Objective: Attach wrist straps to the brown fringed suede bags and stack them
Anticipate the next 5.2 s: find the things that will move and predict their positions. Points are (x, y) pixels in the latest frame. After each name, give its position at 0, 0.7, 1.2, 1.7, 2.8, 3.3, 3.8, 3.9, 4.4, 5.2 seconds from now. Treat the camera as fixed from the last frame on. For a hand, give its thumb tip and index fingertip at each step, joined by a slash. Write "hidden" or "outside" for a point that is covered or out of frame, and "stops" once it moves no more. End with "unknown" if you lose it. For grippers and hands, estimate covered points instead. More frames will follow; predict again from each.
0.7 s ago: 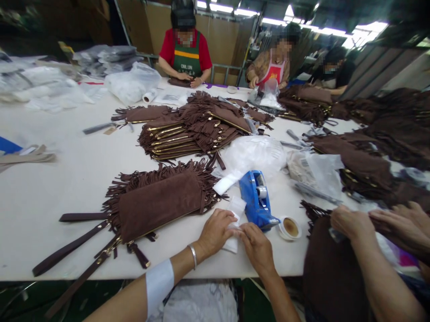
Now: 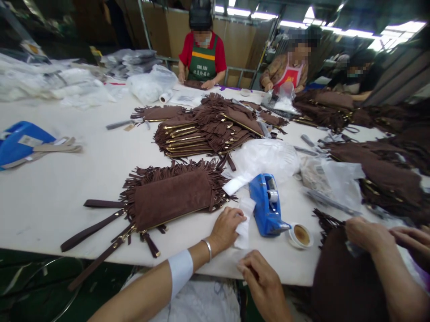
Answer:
small clear plastic sleeve: (239, 263) (177, 264) (125, 280) (120, 278) (117, 280) (123, 274) (123, 272) (125, 270) (126, 260) (135, 253)
brown fringed suede bag with wrist strap: (173, 198) (173, 198) (173, 198) (173, 198) (163, 198) (166, 196) stops
left hand: (235, 228)/(248, 220) (175, 266)/(169, 270) (123, 290)/(123, 296) (110, 288)/(117, 287) (111, 284)/(109, 290) (119, 270)/(128, 273) (121, 262)/(132, 267) (124, 258)/(132, 266) (124, 245)/(133, 245) (128, 237)/(136, 235)
right hand: (244, 264)/(243, 273) (184, 255)/(189, 261) (138, 260)/(145, 267) (123, 275)/(130, 281) (115, 258)/(130, 257) (129, 249)/(132, 259) (135, 248)/(138, 258) (133, 252)/(138, 261) (137, 240)/(140, 251) (142, 229)/(145, 237)

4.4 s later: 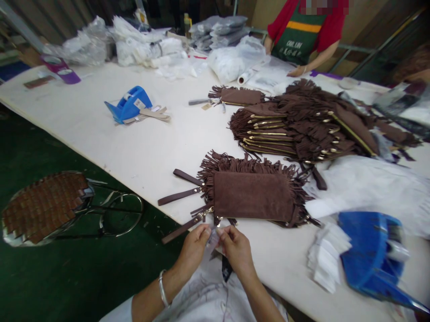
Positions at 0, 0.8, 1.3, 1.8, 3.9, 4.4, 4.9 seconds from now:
small clear plastic sleeve: (212, 242) (223, 242) (223, 241) (221, 238) hidden hidden (223, 226)
piece of clear tape: hidden hidden hidden hidden hidden outside (377, 308)
left hand: (213, 228)/(215, 229) (222, 225)/(221, 222) (225, 222)/(221, 223) unknown
right hand: (223, 228)/(222, 239) (230, 221)/(227, 228) (230, 219)/(226, 226) (230, 223)/(228, 222) outside outside (378, 307)/(376, 309)

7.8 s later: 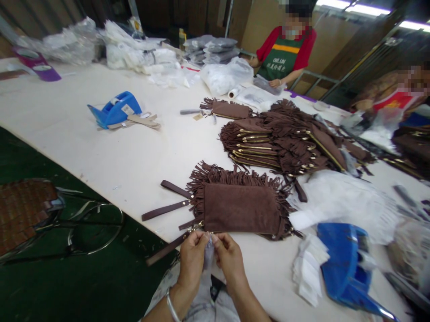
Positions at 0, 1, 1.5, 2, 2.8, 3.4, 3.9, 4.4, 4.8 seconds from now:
small clear plastic sleeve: (210, 251) (217, 250) (218, 254) (220, 256) (220, 264) (215, 256) (214, 260) stops
brown fringed suede bag with wrist strap: (241, 208) (245, 211) (246, 211) (248, 213) (245, 211) (242, 212) stops
left hand: (210, 233)/(210, 238) (217, 238)/(213, 248) (217, 239)/(212, 253) (219, 240)/(216, 258) (215, 240)/(215, 246) (216, 239)/(213, 251) (213, 245)/(212, 252) (213, 245)/(212, 255) (212, 243)/(209, 255)
right hand: (214, 236)/(213, 243) (217, 250)/(215, 244) (219, 252)/(216, 246) (222, 255)/(218, 247) (219, 255)/(217, 247) (217, 254)/(217, 252) (215, 248)/(217, 255) (216, 245)/(216, 256) (213, 250)/(216, 256)

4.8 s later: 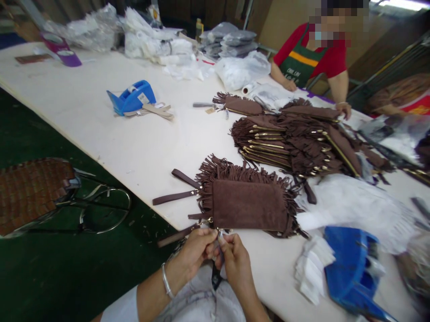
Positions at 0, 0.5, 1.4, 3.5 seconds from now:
small clear plastic sleeve: (221, 248) (221, 254) (213, 232) (213, 232)
left hand: (220, 231)/(217, 242) (226, 232)/(218, 244) (192, 237)/(193, 232) (195, 224)/(195, 219)
right hand: (221, 237)/(222, 244) (224, 240)/(224, 247) (235, 227)/(229, 218) (307, 247)/(306, 252)

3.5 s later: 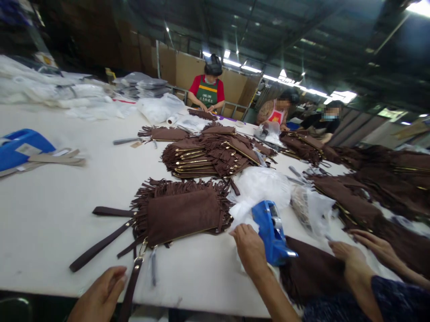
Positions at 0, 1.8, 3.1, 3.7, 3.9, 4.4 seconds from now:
left hand: (123, 277)/(125, 272) outside outside outside outside outside
right hand: (232, 233)/(234, 238) outside outside outside outside outside

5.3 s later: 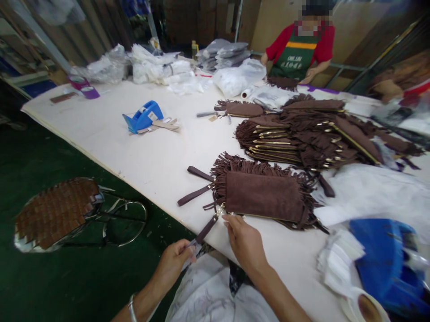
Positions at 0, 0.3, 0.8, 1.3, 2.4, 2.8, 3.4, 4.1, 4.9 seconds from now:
long clear plastic sleeve: (191, 250) (187, 238) (208, 222) (217, 216) (208, 247) (207, 243) (211, 247) (208, 247) (201, 249)
left hand: (195, 245)/(193, 255) (190, 234)/(190, 244) (211, 221)/(213, 224) (222, 211)/(221, 217) (231, 206)/(230, 212) (232, 205)/(232, 209) (232, 208)/(230, 210) (222, 215)/(220, 218) (223, 213)/(222, 221)
right hand: (229, 226)/(221, 219) (223, 208)/(220, 211) (222, 207)/(221, 210) (230, 205)/(227, 205) (236, 207)/(230, 204) (219, 247)/(222, 228) (224, 220)/(222, 229) (224, 218)/(220, 222) (227, 218)/(224, 222)

